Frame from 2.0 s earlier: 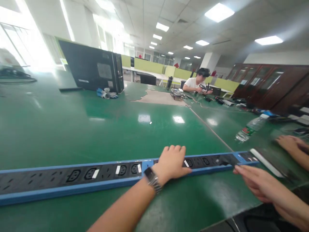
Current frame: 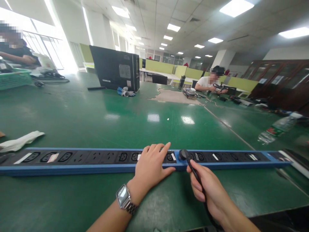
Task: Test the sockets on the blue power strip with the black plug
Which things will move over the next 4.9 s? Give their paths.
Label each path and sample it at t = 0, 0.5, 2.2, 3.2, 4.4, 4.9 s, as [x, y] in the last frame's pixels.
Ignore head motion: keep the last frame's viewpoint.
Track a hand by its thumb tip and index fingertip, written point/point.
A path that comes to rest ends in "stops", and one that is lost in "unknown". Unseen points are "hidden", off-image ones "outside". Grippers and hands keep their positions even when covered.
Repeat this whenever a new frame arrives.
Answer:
black plug with cord: [184, 155] [182, 159] [244, 145] [217, 155] hidden hidden
left hand: [173, 168]/[170, 144] [178, 170]/[184, 153] [179, 171]/[173, 152] [177, 169]/[173, 151] [180, 170]/[181, 149] [177, 170]/[179, 148]
right hand: [188, 160]/[186, 172] [183, 156]/[183, 170] [253, 162]/[246, 170] [239, 117]/[248, 130] unknown

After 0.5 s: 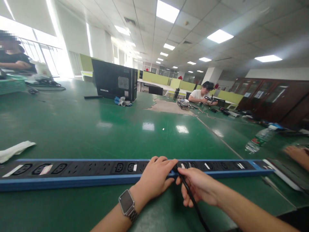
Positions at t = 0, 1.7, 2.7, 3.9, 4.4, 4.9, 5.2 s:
black plug with cord: [177, 169] [229, 154] [208, 164] hidden hidden [191, 200] [177, 147]
left hand: [174, 181]/[179, 164] [174, 182]/[169, 163] [172, 180]/[169, 162] [175, 181]/[176, 159] [173, 181]/[174, 158] [169, 168]/[172, 160] [149, 146]/[150, 148]
right hand: [178, 166]/[178, 180] [238, 170]/[234, 179] [224, 130]/[232, 141] unknown

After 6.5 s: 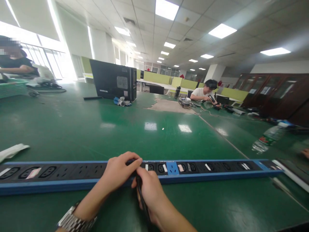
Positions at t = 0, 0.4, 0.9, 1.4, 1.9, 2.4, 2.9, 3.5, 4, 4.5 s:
black plug with cord: [132, 164] [131, 162] [138, 171] [171, 163] [175, 168] [250, 111] [222, 166] [203, 166] [203, 165] [260, 144]
left hand: [140, 159]/[140, 162] [142, 159]/[141, 160] [140, 181]/[146, 164] [176, 162]/[175, 155] [174, 171]/[177, 165] [177, 183]/[169, 160] [178, 181]/[169, 161] [177, 180]/[169, 161] [186, 183]/[178, 157] [202, 182]/[193, 162]
right hand: [137, 166]/[131, 186] [136, 163]/[132, 185] [183, 166]/[184, 175] [189, 166]/[188, 178] [183, 160]/[182, 166] [272, 120]/[241, 151] [213, 157]/[220, 167] [197, 160]/[201, 161] [197, 163]/[202, 164] [253, 137]/[256, 144]

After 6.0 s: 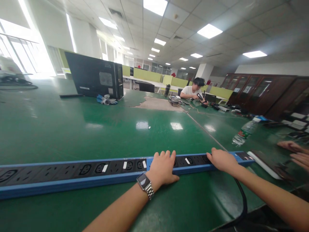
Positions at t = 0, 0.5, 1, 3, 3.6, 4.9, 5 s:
black plug with cord: [213, 157] [212, 154] [222, 144] [184, 160] [184, 160] [193, 143] [177, 156]
left hand: [179, 178]/[175, 153] [166, 173]/[156, 158] [166, 172]/[156, 159] [168, 172]/[157, 158] [192, 173]/[182, 155] [174, 150]/[172, 147] [159, 151]/[159, 147]
right hand: [209, 153]/[214, 157] [207, 151]/[212, 154] [211, 135]/[220, 144] outside [210, 182]/[212, 204] [200, 153]/[194, 156] [186, 164]/[182, 164]

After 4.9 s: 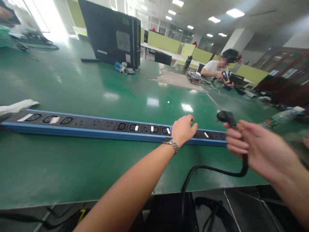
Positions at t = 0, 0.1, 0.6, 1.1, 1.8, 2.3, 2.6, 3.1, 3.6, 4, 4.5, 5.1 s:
black plug with cord: [225, 117] [206, 127] [121, 116] [142, 127] [142, 125] [143, 125] [140, 126] [177, 130] [174, 131] [200, 134] [183, 162] [203, 132]
left hand: [195, 123]/[193, 121] [181, 122]/[181, 119] [139, 114]/[128, 109] [146, 119]/[139, 121] [150, 124]/[147, 125] [150, 123]/[147, 126] [152, 122]/[143, 118] [181, 128]/[179, 127] [171, 120]/[168, 116] [170, 125]/[165, 128] stops
right hand: [229, 128]/[221, 130] [213, 135]/[208, 134] [146, 179]/[151, 173] [143, 194]/[140, 193] [165, 154]/[158, 158] [204, 133]/[204, 128] [204, 133]/[203, 128] [203, 133]/[203, 128] [192, 128]/[194, 124] [219, 112]/[209, 113] [181, 165]/[181, 154] [197, 133]/[199, 134]

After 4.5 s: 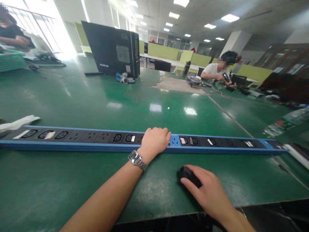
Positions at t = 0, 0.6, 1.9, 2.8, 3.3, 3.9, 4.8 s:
black plug with cord: [187, 175] [207, 139] [239, 141] [225, 138] [207, 140] [182, 139] [131, 117]
left hand: [170, 133]/[165, 137] [171, 133]/[166, 135] [170, 133]/[165, 138] [170, 133]/[166, 138] [170, 134]/[166, 138] [166, 131]/[163, 136] [141, 117]/[138, 109]
right hand: [183, 179]/[183, 166] [200, 140]/[202, 141] [235, 140]/[233, 139] [221, 135]/[218, 135] [201, 137]/[201, 139] [177, 134]/[180, 136] [194, 127]/[197, 136]

